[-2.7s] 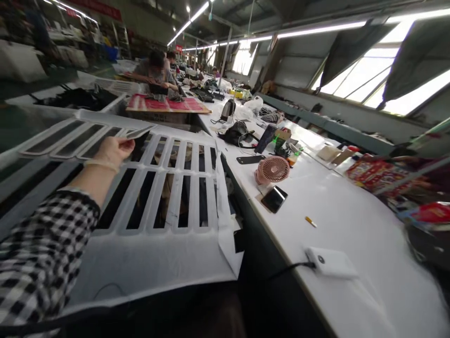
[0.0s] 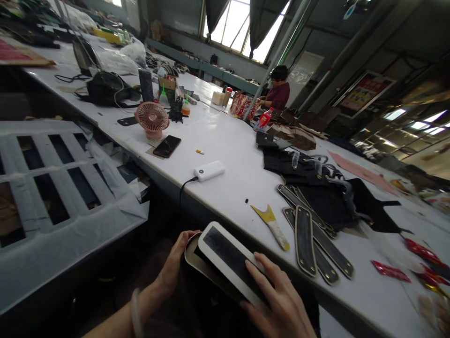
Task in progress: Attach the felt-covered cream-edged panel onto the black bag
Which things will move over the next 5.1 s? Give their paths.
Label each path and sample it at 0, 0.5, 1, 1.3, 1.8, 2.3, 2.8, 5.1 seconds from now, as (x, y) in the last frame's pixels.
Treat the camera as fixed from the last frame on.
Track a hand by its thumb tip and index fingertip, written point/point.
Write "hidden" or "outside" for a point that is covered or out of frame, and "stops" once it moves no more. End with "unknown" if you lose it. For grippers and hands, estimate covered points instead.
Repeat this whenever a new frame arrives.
cream-edged dark felt panel: (236, 265) (226, 267) (228, 271) (227, 269) (230, 270) (232, 272) (230, 273) (231, 269)
black bag with cream trim: (219, 302) (217, 301) (217, 300) (218, 300) (214, 296) (211, 293) (202, 289) (237, 298)
right hand: (250, 300)/(248, 263) (239, 300)/(233, 261) (244, 315)/(232, 271) (238, 294)/(233, 267) (227, 275)/(221, 253) (220, 273)/(217, 254) (197, 268)/(193, 249) unknown

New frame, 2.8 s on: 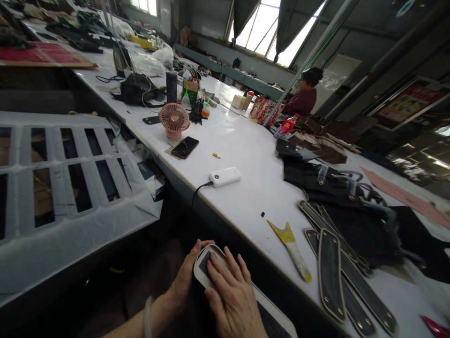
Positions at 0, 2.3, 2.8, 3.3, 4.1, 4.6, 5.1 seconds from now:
cream-edged dark felt panel: (243, 300) (243, 294) (242, 292) (243, 291) (244, 288) (250, 296) (253, 297)
black bag with cream trim: (211, 315) (249, 334) (247, 331) (247, 330) (246, 325) outside outside
left hand: (198, 239)/(213, 243) outside outside outside outside outside outside

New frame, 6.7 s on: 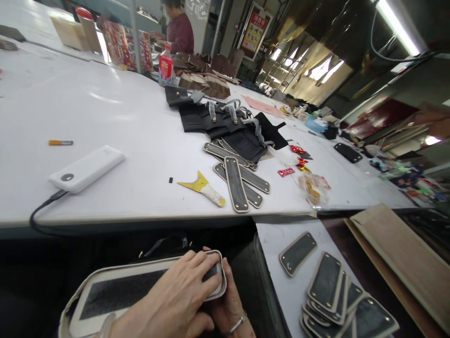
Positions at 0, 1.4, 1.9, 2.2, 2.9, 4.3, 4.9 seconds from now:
cream-edged dark felt panel: (146, 289) (152, 286) (181, 276) (138, 298) (155, 294) (165, 298) (159, 294)
black bag with cream trim: (160, 321) (152, 328) (176, 312) outside (143, 327) outside (156, 333)
left hand: (208, 329)/(229, 281) (67, 284)/(97, 267) unknown
right hand: (225, 259)/(206, 251) (218, 264)/(213, 250) (219, 262)/(218, 249) (140, 309)/(124, 303) (94, 323)/(80, 323) outside (228, 246)/(226, 240)

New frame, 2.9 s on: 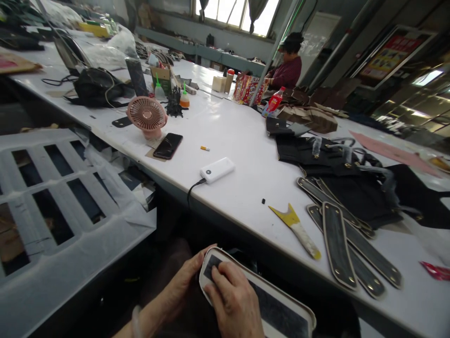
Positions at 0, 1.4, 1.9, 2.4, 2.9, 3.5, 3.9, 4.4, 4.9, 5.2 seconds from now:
cream-edged dark felt panel: (257, 300) (266, 312) (253, 302) (242, 288) (238, 286) (234, 291) (253, 296) (253, 299) (256, 297) (257, 305)
black bag with cream trim: (246, 320) outside (250, 336) (244, 313) (241, 309) (237, 310) (251, 323) (257, 335) (258, 327) (257, 332)
left hand: (203, 251)/(217, 247) (210, 262)/(215, 247) (213, 256)/(217, 246) (277, 288)/(290, 287) (286, 295)/(295, 300) (279, 310)/(285, 305) (282, 308)/(290, 308) (275, 307)/(288, 320) (247, 271)/(254, 278) (245, 275)/(250, 281)
right hand: (212, 282)/(207, 275) (227, 296)/(215, 288) (338, 317)/(324, 306) (255, 259)/(256, 266) (247, 259)/(249, 265) (246, 258)/(249, 270) (281, 265)/(273, 271) (292, 300)/(275, 284) (255, 254)/(249, 273) (247, 263)/(245, 278)

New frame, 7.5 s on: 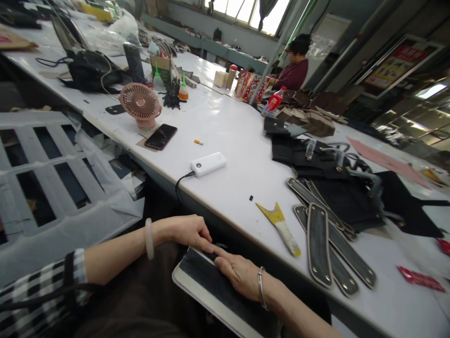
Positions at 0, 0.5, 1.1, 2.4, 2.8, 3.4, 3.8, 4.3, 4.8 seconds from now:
cream-edged dark felt panel: (226, 296) (224, 292) (223, 292) (225, 286) (226, 285) (217, 275) (226, 286) (227, 285) (229, 289)
black bag with cream trim: (229, 299) (227, 281) (223, 298) (220, 312) (221, 311) (209, 306) (216, 336) (215, 332) outside
left hand: (212, 252)/(209, 255) (208, 254)/(201, 261) (218, 261)/(207, 260) (253, 321)/(251, 322) (253, 319)/(250, 322) (257, 322)/(256, 323) (256, 327)/(255, 324) (251, 317)/(251, 321) (230, 308)/(233, 315)
right hand: (215, 259)/(207, 244) (257, 285)/(242, 271) (221, 264)/(214, 252) unknown

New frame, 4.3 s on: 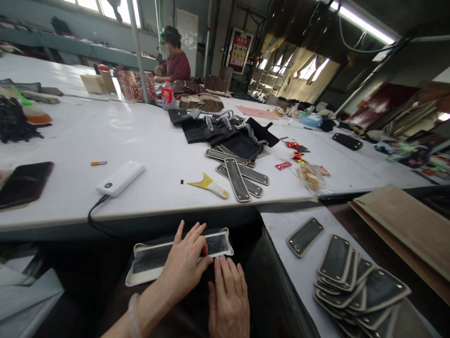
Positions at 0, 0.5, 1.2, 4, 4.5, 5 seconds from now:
cream-edged dark felt panel: (180, 254) (181, 255) (176, 258) (184, 250) (181, 249) (195, 253)
black bag with cream trim: (183, 290) (181, 296) (172, 298) (187, 274) (185, 270) (206, 258)
left hand: (206, 256)/(206, 258) (186, 265)/(190, 267) (161, 272)/(164, 276) (223, 270)/(239, 246) (223, 264)/(238, 247) (217, 273)/(235, 250)
right hand: (214, 284)/(218, 262) (198, 291)/(203, 267) (171, 303)/(169, 278) unknown

